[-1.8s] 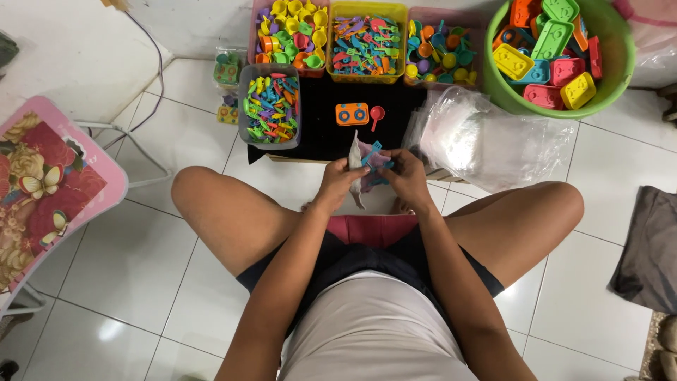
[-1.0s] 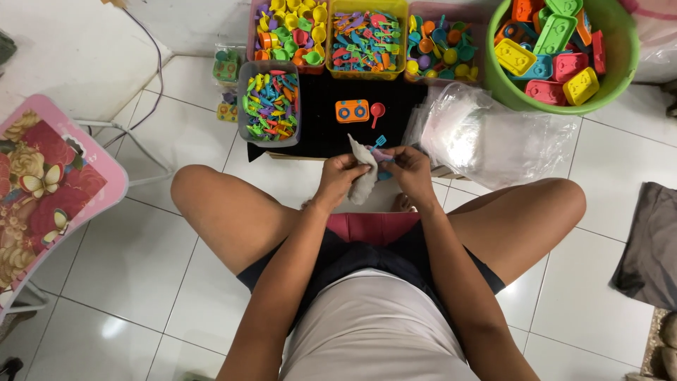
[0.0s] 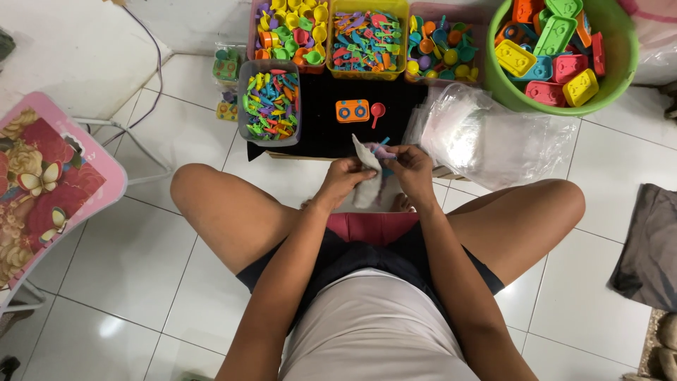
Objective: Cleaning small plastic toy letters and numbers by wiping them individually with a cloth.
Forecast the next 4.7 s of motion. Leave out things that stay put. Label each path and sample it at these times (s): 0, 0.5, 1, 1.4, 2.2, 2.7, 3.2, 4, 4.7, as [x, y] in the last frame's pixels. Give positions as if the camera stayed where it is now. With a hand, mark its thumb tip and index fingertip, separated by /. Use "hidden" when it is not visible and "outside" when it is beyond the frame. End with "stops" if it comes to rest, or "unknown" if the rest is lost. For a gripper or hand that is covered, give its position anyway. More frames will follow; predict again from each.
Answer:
purple and white wiping cloth: [368, 168] [367, 168] [367, 170] [361, 167] [344, 141] [282, 91] [253, 101] [231, 90] [252, 93]
blue toy utensil set: [382, 151] [385, 152] [385, 153] [375, 156] [374, 120] [353, 118] stops
left hand: [376, 174]/[371, 163] [376, 170]/[368, 163] [370, 168]/[370, 164] [362, 161]/[361, 163] [337, 138]/[339, 143] [242, 107]/[262, 85] [229, 122]/[234, 107] [218, 95]/[220, 81] [251, 80]/[261, 71]
right hand: [383, 162]/[388, 151] [381, 168]/[384, 151] [381, 169]/[385, 154] [375, 171]/[383, 152] [381, 119]/[382, 118] [278, 121]/[298, 86] [276, 45]/[282, 46] [278, 25]/[280, 25] [285, 83]/[282, 65]

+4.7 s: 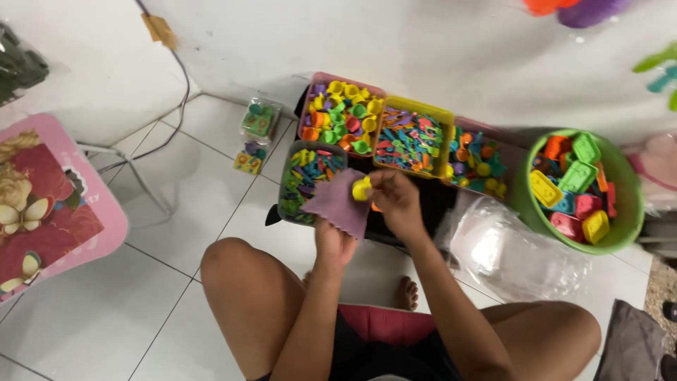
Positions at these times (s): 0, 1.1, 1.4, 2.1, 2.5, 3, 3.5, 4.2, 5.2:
purple and white wiping cloth: [340, 203] [397, 260] [407, 277] [403, 298] [406, 294] [392, 294] [405, 275] [408, 266] [418, 281]
small yellow toy cup: [362, 188] [399, 273] [414, 267] [403, 269] [411, 275] [398, 274] [396, 258] [415, 265] [413, 280]
left hand: [343, 191]/[353, 183] [402, 260]/[398, 254] [404, 266]/[379, 240] [402, 262]/[401, 274] [414, 282]/[413, 267] [401, 264]/[395, 274] [398, 258]/[393, 252] [414, 281]/[413, 272] [415, 289]/[416, 280]
right hand: [368, 194]/[371, 177] [401, 284]/[404, 279] [408, 274]/[412, 272] [401, 283]/[402, 284] [406, 289]/[411, 284] [392, 296]/[402, 283] [413, 275]/[420, 268] [417, 274]/[418, 261] [425, 268]/[423, 267]

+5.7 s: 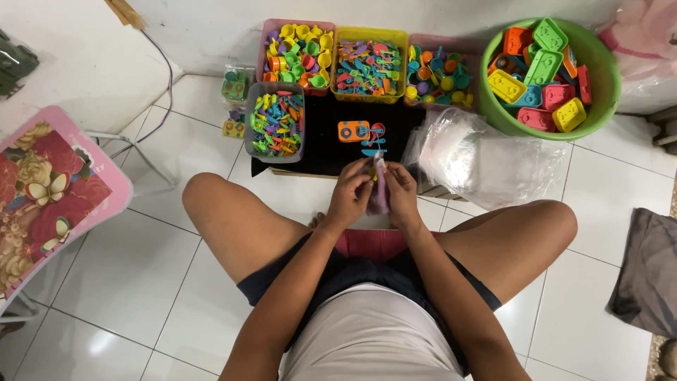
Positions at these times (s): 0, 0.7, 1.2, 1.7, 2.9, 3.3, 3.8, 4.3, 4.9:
purple and white wiping cloth: [380, 185] [373, 189] [371, 193] [367, 197] [373, 196] [368, 198] [368, 191] [374, 184] [372, 164]
small yellow toy cup: [373, 175] hidden hidden hidden [368, 179] [363, 176] [356, 172] [362, 173] [355, 170]
left hand: [373, 182]/[375, 180] [373, 179]/[376, 178] [373, 186]/[373, 182] [364, 174]/[362, 164] [365, 177]/[370, 163] [360, 177]/[362, 171] [352, 178]/[350, 179] [368, 180]/[358, 179] [356, 164]/[355, 160]
right hand: [385, 169]/[380, 167] [378, 171]/[368, 170] [378, 171]/[370, 176] [368, 176]/[365, 171] [381, 172]/[378, 176] [365, 183]/[367, 171] [365, 181]/[367, 173] [368, 183]/[369, 174] [375, 176]/[371, 175]

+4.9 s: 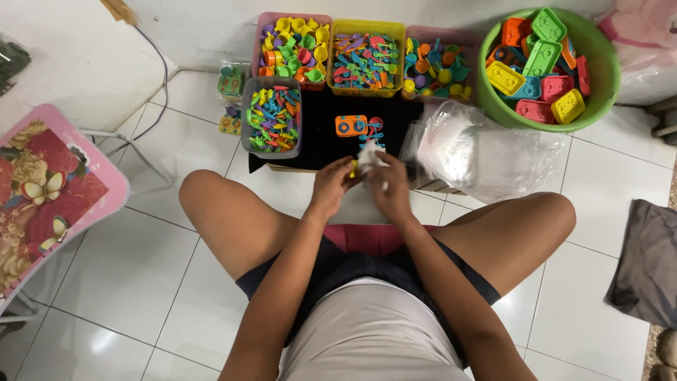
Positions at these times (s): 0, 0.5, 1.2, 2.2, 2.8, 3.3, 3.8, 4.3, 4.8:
purple and white wiping cloth: [370, 161] [370, 183] [367, 199] [363, 196] [367, 195] [392, 166] [382, 135] [292, 127] [214, 129]
small yellow toy cup: [353, 167] [365, 168] [369, 175] [366, 176] [370, 165] [361, 139] [347, 135] [339, 133] [339, 133]
left hand: [354, 161]/[353, 157] [369, 173]/[367, 161] [371, 183]/[371, 168] [365, 168]/[364, 185] [374, 177]/[370, 171] [361, 148]/[359, 137] [347, 146]/[346, 132] [297, 138]/[280, 119] [246, 132]/[237, 123]
right hand: [372, 173]/[369, 172] [364, 187]/[362, 179] [377, 172]/[371, 179] [361, 182]/[365, 186] [382, 161]/[368, 167] [414, 154]/[403, 158] [402, 126]/[396, 125] [301, 81]/[298, 74] [279, 109]/[280, 113]

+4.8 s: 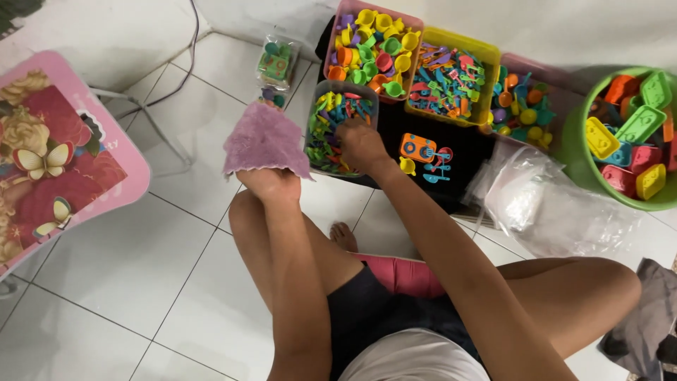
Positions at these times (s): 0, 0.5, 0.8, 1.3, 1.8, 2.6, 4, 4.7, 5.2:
purple and white wiping cloth: [266, 143] [269, 145] [267, 146] [268, 147] [390, 201] [430, 248] [431, 240] [435, 245] [432, 240]
left hand: [302, 153]/[291, 138] [293, 147]/[290, 142] [286, 139]/[290, 140] [275, 129]/[289, 138] [369, 172]/[386, 185] [424, 217]/[442, 225] [426, 223]/[442, 218] stops
right hand: [346, 137]/[347, 142] [318, 150]/[324, 141] [310, 144]/[319, 134] [321, 126]/[324, 122] [404, 206]/[401, 202] [438, 241]/[435, 240] [447, 244]/[440, 240] [452, 241]/[446, 238] [437, 249]/[432, 246]

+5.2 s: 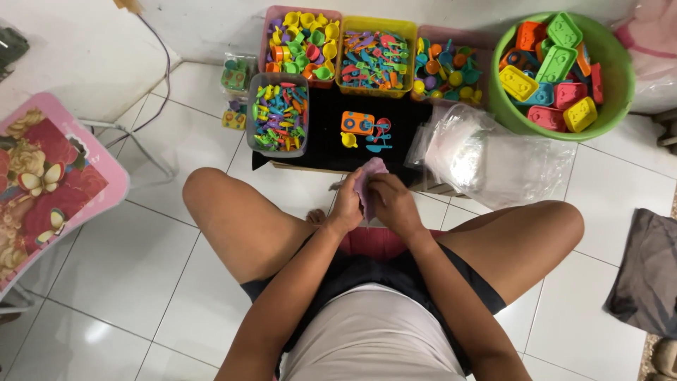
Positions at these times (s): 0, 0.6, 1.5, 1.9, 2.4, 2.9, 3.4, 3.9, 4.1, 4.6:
purple and white wiping cloth: [368, 183] [368, 186] [369, 187] [371, 188] [360, 180] [349, 170] [369, 154] [366, 150] [345, 163] [346, 146]
small green toy piece: hidden hidden hidden hidden [393, 152] [376, 126] [371, 120] stops
left hand: [359, 167]/[377, 164] [360, 169]/[374, 162] [366, 161]/[377, 162] [361, 160]/[382, 161] [346, 156]/[356, 166] [346, 151]/[354, 151] [342, 148]/[350, 148] [339, 144]/[341, 142] [344, 145]/[344, 141] [329, 123]/[346, 134]
right hand: [374, 191]/[369, 188] [374, 189]/[369, 184] [376, 187]/[371, 184] [382, 188]/[379, 184] [390, 153]/[389, 148] [376, 119]/[376, 115] [268, 121]/[264, 116] [266, 99]/[263, 93] [293, 87]/[296, 84] [348, 154]/[343, 153]

